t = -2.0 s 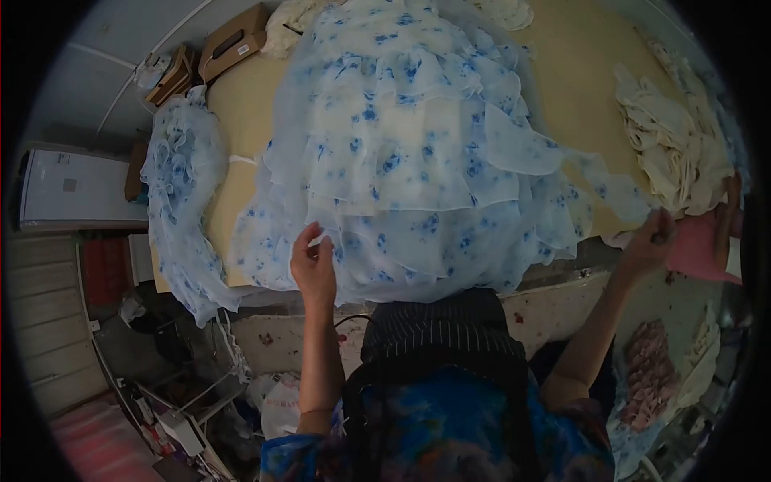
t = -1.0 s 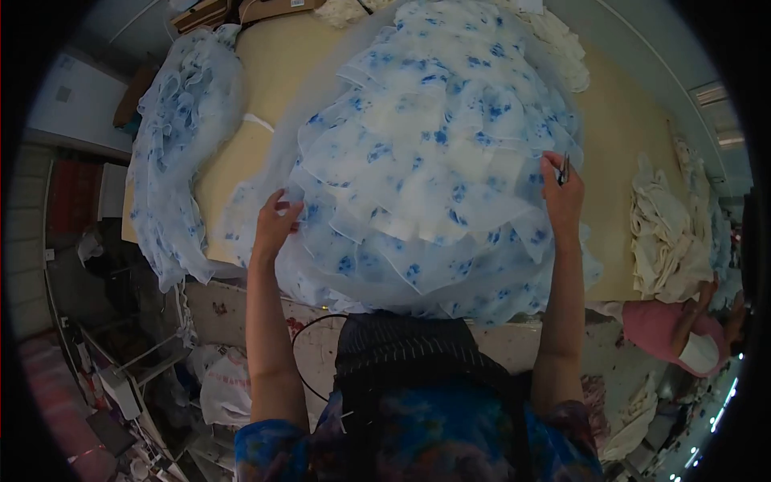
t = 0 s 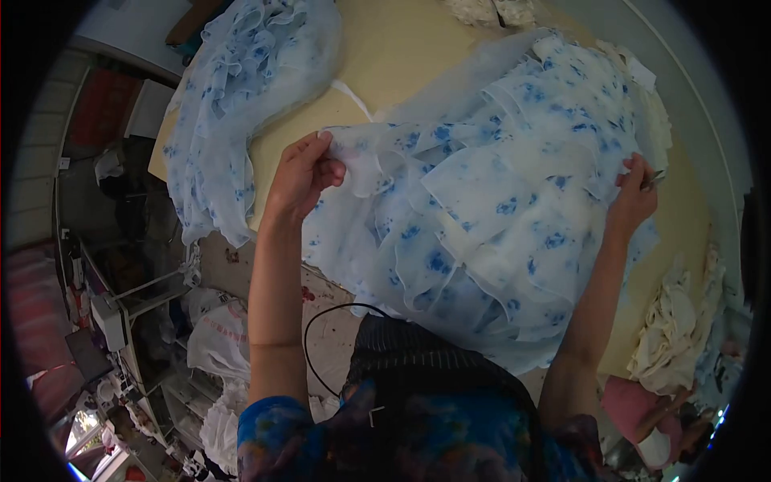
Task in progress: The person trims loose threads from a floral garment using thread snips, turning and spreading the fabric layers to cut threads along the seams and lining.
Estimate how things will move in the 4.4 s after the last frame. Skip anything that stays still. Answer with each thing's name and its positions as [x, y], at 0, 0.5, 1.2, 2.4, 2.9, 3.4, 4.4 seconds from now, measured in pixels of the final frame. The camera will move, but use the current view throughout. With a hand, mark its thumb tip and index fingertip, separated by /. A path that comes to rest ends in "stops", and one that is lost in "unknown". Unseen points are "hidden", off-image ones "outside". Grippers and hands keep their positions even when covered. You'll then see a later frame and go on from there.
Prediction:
blue floral dress with cream lining: [500, 199] [526, 193] [533, 204] [521, 211] [525, 206] [513, 201] [529, 297]
small metal thread snips: [653, 180] [446, 254] [516, 283] [488, 280] [665, 275] [695, 167] hidden
left hand: [325, 133]/[335, 145] [348, 192]/[360, 194] [453, 278]/[455, 274] [398, 232]/[388, 206] [405, 212]/[405, 222] [355, 77]/[355, 79] [376, 313]/[382, 310]
right hand: [634, 159]/[626, 153] [420, 254]/[422, 255] [494, 271]/[492, 269] [479, 289]/[500, 257] [656, 259]/[655, 253] [678, 159]/[671, 150] [563, 410]/[561, 419]

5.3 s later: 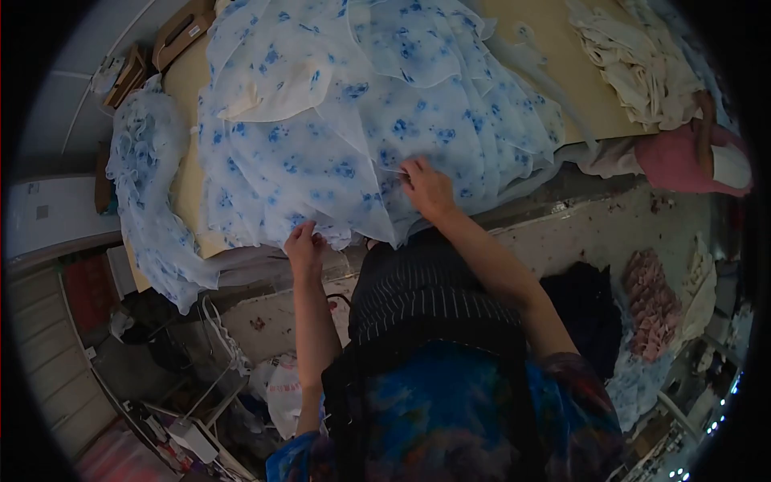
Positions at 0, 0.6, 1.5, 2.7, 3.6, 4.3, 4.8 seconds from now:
blue floral dress with cream lining: [367, 120] [381, 118] [392, 112] [396, 118] [371, 118] [358, 134] [353, 151]
small metal thread snips: [406, 177] [542, 92] [498, 225] hidden [491, 223] hidden hidden
left hand: [308, 221]/[311, 222] [360, 211]/[362, 213] [436, 189]/[436, 188] [440, 219]/[440, 223] [444, 211]/[445, 215] [340, 251]/[344, 252] [258, 256]/[263, 253]
right hand: [407, 179]/[412, 166] [520, 99]/[521, 104] [473, 229]/[481, 209] [469, 233]/[468, 229] [463, 226]/[465, 218] [614, 159]/[609, 163] [657, 146]/[651, 139]

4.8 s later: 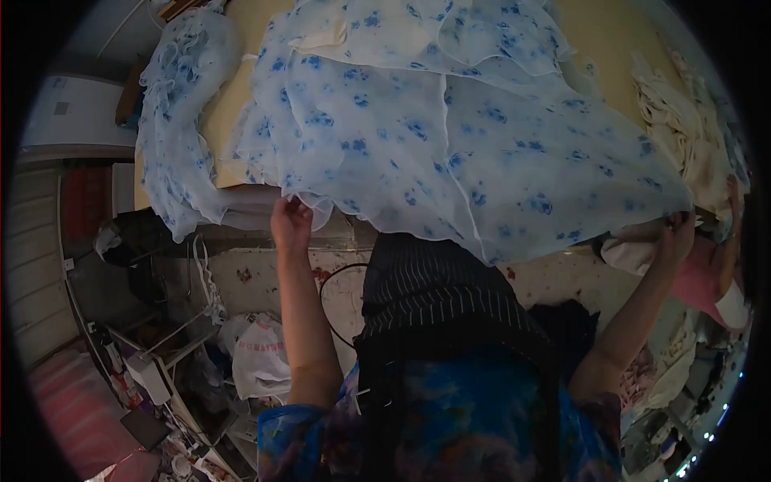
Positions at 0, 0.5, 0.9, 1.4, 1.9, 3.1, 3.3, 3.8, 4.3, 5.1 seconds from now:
blue floral dress with cream lining: [434, 114] [435, 118] [401, 115] [325, 122] [314, 126] [262, 131] [255, 136] [256, 138] [255, 141] [309, 133]
small metal thread snips: hidden hidden hidden [298, 252] [315, 226] [253, 235] [253, 235] hidden hidden [380, 228]
left hand: [286, 196]/[292, 194] [297, 216]/[310, 200] [267, 233]/[270, 224] [258, 237]/[264, 228] [224, 231]/[224, 225] [204, 231]/[199, 214] [232, 247]/[230, 223] [227, 238]/[229, 231] [231, 242]/[231, 236] [180, 219]/[183, 215]
right hand: [689, 208]/[685, 201] [698, 193]/[691, 184] [665, 182]/[665, 182] [293, 254]/[283, 236] [305, 232]/[306, 226] [235, 240]/[239, 236] [234, 236]/[238, 234] [239, 233]/[246, 224] [232, 243]/[244, 237] [365, 230]/[366, 220]

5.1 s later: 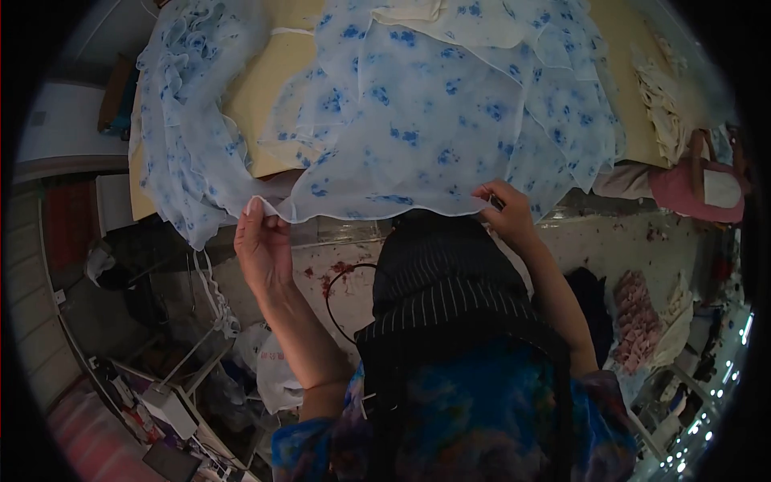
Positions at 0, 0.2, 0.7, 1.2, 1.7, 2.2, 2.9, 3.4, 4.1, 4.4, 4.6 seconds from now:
blue floral dress with cream lining: [446, 102] [447, 101] [467, 98] [482, 63] [513, 19] [528, 5] outside [487, 2] outside outside outside
small metal thread snips: [495, 201] [517, 201] [572, 126] [611, 58] [631, 9] [653, 12] hidden hidden hidden [626, 69] [590, 42]
left hand: [252, 203]/[256, 197] [252, 201]/[256, 197] [252, 203]/[262, 211] [267, 208]/[264, 208] [477, 36]/outside outside outside outside outside outside outside
right hand: [479, 205]/[479, 194] [499, 202]/[499, 196] [487, 222]/[486, 215] [536, 62]/[536, 46] outside outside/[642, 2] outside outside [545, 27]/[544, 23] [605, 61]/[601, 57] [575, 38]/[575, 29]

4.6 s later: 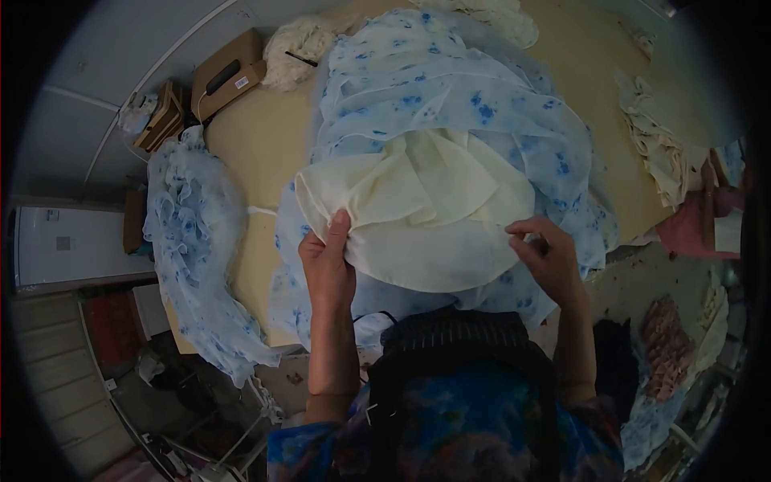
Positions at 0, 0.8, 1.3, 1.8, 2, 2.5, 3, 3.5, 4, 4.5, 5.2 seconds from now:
blue floral dress with cream lining: [440, 169] [417, 170] [421, 170] [416, 175] [425, 176] [417, 180] [414, 178] [420, 176] [443, 174] [444, 170] [458, 171]
small metal thread snips: [534, 241] [536, 207] [537, 184] [549, 183] [517, 200] [433, 243] [412, 241] [457, 216] [450, 233] [509, 216] [472, 128]
left hand: [338, 213]/[348, 203] [308, 250]/[303, 217] [320, 249]/[317, 230] [400, 248]/[414, 246] [387, 247]/[395, 245] [399, 252]/[406, 245] [398, 250]/[405, 244] [345, 244]/[355, 236] [408, 230]/[410, 215] [342, 219]/[332, 210] [398, 184]/[402, 181]
right hand: [515, 242]/[515, 228] [543, 162]/[531, 142] [521, 165]/[510, 149] [529, 167]/[521, 153] [544, 179]/[538, 167] [436, 250]/[439, 236] [415, 252]/[422, 236] [452, 215]/[448, 198] [443, 224]/[441, 202] [497, 204]/[498, 193] [472, 123]/[470, 114]

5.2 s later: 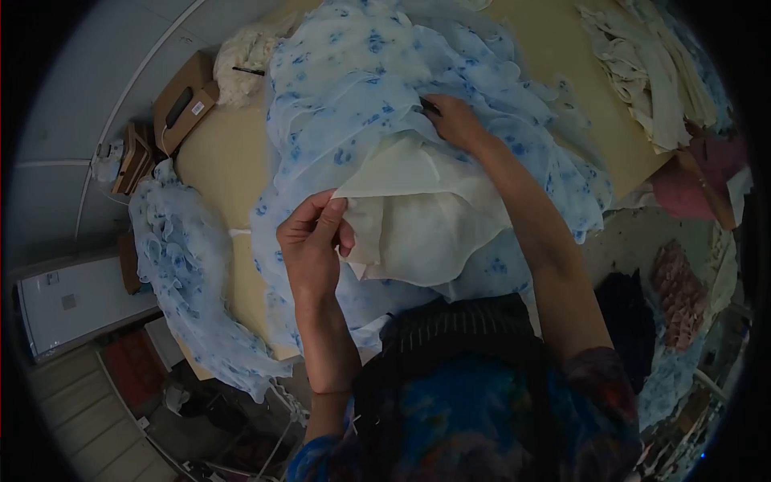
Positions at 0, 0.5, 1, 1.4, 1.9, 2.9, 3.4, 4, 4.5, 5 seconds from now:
blue floral dress with cream lining: [416, 163] [410, 169] [405, 176] [407, 177] [408, 174] [396, 176] [404, 177] [405, 183] [408, 182] [398, 201]
small metal thread snips: [429, 108] [461, 233] [467, 263] [509, 196] [562, 157] [572, 141] [546, 165] [514, 155] [591, 60] hidden
left hand: [342, 200]/[348, 193] [312, 220]/[316, 213] [409, 228]/[424, 231] [340, 215]/[352, 215] [453, 243]/[446, 232] [356, 247]/[357, 241] [383, 252]/[376, 231] [279, 183]/[286, 178] [284, 172]/[288, 163] [143, 120]/[150, 111]
right hand: [428, 104]/[423, 94] [442, 222]/[441, 209] [449, 232]/[449, 220] [493, 191]/[494, 174] [529, 156]/[516, 135] [552, 134]/[537, 143] [529, 154]/[533, 155] [481, 156]/[474, 174] [561, 44]/[544, 60] unknown

